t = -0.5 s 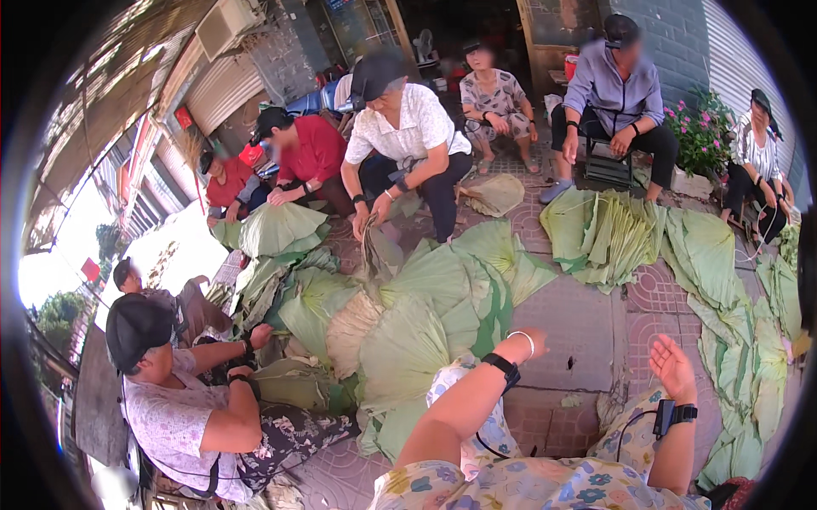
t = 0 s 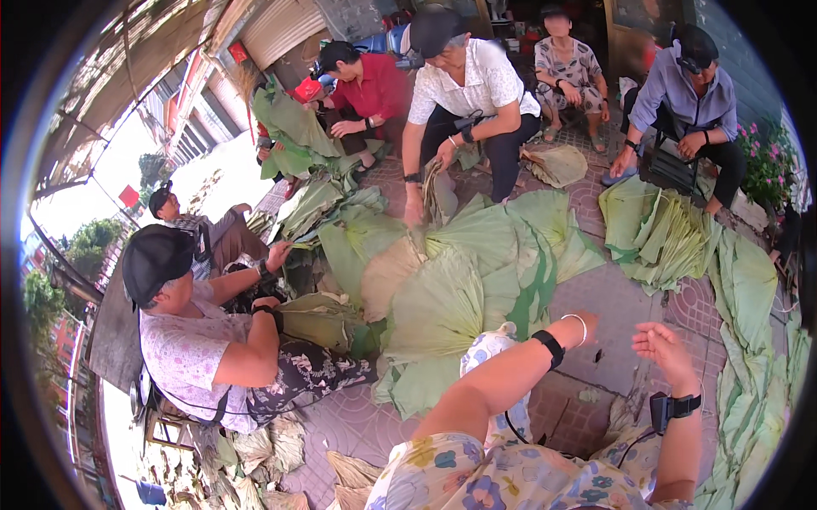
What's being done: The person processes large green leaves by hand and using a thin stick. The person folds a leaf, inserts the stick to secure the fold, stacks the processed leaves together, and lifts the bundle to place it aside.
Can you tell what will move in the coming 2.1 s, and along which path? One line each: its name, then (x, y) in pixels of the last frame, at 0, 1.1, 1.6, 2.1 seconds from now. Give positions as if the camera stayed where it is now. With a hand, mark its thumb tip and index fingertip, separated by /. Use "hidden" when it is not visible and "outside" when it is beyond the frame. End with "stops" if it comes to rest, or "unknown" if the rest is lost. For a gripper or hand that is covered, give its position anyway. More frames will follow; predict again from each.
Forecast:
left hand: (592, 342)/(590, 324) (599, 357)/(601, 347) (600, 355)/(598, 349) (592, 351)/(593, 344)
right hand: (653, 330)/(642, 326) (596, 362)/(596, 356) (593, 362)/(598, 360) (592, 355)/(594, 355)

